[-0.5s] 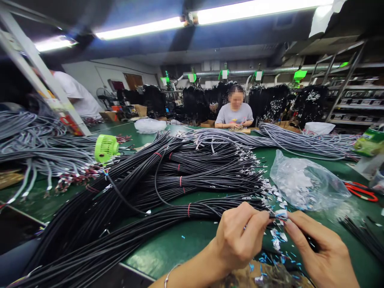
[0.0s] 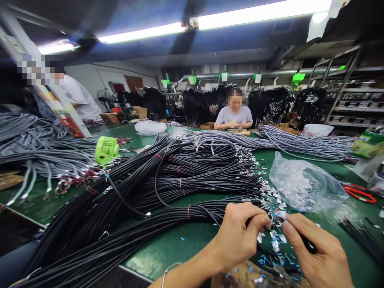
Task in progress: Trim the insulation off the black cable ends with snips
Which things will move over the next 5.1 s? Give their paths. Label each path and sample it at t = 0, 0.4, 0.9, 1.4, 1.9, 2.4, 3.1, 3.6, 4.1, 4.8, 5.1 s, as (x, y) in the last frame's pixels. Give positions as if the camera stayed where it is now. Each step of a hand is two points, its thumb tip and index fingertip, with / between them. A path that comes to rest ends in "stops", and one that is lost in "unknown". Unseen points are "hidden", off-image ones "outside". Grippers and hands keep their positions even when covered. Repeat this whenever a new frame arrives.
black snips: (309, 244) (310, 235) (318, 246) (310, 230) (304, 225) (301, 223) (301, 225) (300, 226) (301, 226) (310, 227) (310, 229)
black cable: (268, 214) (266, 213) (272, 220) (273, 222) (273, 224) (275, 232) (269, 217) (271, 221) (271, 218) (270, 212) (271, 214)
left hand: (269, 215)/(270, 233) (273, 212)/(270, 232) (273, 220)/(275, 232) (274, 222)/(275, 239) (274, 224)/(275, 230) (275, 228)/(277, 233) (276, 212)/(264, 235) (276, 213)/(265, 235) (276, 210)/(262, 231) (274, 207)/(263, 228) (276, 210)/(266, 232)
right hand: (284, 228)/(276, 218) (284, 223)/(283, 218) (285, 229)/(284, 231) (284, 223)/(283, 229) (281, 221)/(278, 222) (282, 224)/(282, 235) unknown

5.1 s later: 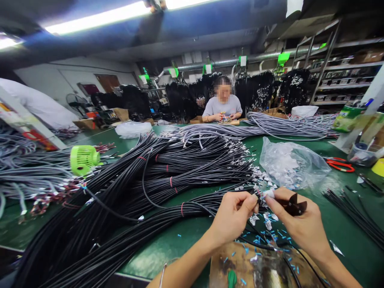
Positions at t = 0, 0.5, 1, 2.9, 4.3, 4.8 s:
black snips: (294, 206) (292, 205) (284, 232) (293, 202) (288, 198) (299, 213)
left hand: (262, 194)/(254, 216) (261, 194)/(254, 218) (257, 190)/(251, 212) (262, 201)/(263, 213) (261, 200)/(264, 215) (261, 198)/(261, 211)
right hand: (268, 199)/(269, 208) (265, 198)/(263, 198) (265, 209)/(263, 207) (269, 204)/(264, 200) (269, 200)/(267, 207) (269, 203)/(276, 191)

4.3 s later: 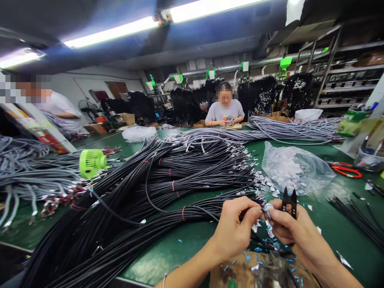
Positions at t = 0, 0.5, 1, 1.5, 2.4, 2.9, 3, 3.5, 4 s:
black snips: (289, 205) (300, 221) (299, 233) (305, 219) (302, 215) (293, 236) (298, 228) (299, 222) (299, 222)
right hand: (269, 207)/(268, 214) (270, 210)/(277, 197) (275, 213)/(279, 200) (275, 207)/(279, 197) (271, 207)/(272, 195) (274, 214)/(274, 198) (274, 212)/(274, 196) (271, 209)/(267, 191) (271, 213)/(271, 196)

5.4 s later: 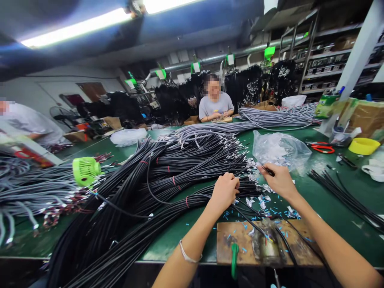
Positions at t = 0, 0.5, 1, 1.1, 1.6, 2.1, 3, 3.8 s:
black snips: (269, 171) (271, 168) (271, 178) (270, 175) (264, 176) (268, 186) (267, 207) (270, 181)
black cable: hidden (245, 205) (248, 216) (248, 217) (246, 217) (246, 217) (248, 220) (250, 218)
left hand: (239, 191)/(241, 190) (241, 175)/(243, 171) (247, 179)/(249, 178) (248, 181)/(250, 181) (242, 179)/(245, 167) (246, 182)/(248, 176) (246, 186)/(244, 192) (245, 188)/(249, 193)
right hand: (258, 168)/(264, 178) (255, 167)/(258, 175) (256, 174)/(257, 179) (255, 173)/(256, 180) (258, 174)/(255, 166) (254, 181)/(250, 178) (267, 197)/(250, 191) (250, 193)/(253, 202)

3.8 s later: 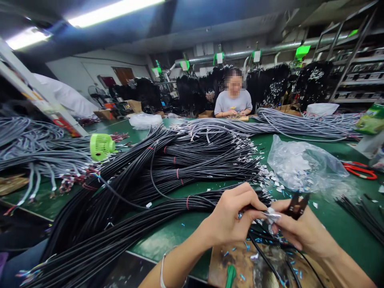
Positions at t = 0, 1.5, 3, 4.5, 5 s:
black snips: (296, 207) (288, 214) (293, 219) (296, 223) (296, 203)
black cable: (262, 253) (259, 253) (258, 252) (253, 245) (258, 249)
left hand: (261, 208)/(264, 216) (255, 211)/(273, 216) (260, 218)/(275, 217) (256, 198)/(262, 215) (267, 207)/(270, 209)
right hand: (266, 216)/(267, 228) (279, 207)/(272, 193) (270, 212)/(261, 202) (275, 211)/(269, 205) (274, 202)/(274, 211)

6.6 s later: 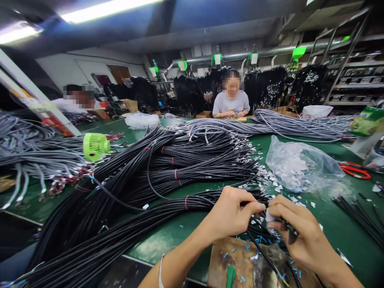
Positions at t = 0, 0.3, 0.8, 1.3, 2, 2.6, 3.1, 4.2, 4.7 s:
black snips: (292, 233) (347, 188) (300, 211) (291, 211) (296, 211) (295, 205) (296, 215) (295, 216) (292, 218)
left hand: (262, 204)/(263, 219) (263, 201)/(263, 211) (266, 201)/(266, 208) (266, 201)/(265, 206) (267, 203)/(265, 207) (262, 204)/(263, 212) (252, 195)/(257, 204) (257, 200)/(263, 200) (259, 193)/(252, 217)
right hand: (278, 219)/(270, 223) (313, 183)/(315, 181) (278, 201)/(277, 200) (272, 201)/(272, 205) (275, 202)/(276, 207) (273, 200)/(268, 203) (272, 204)/(269, 197) (272, 203)/(266, 197) (271, 205)/(265, 201)

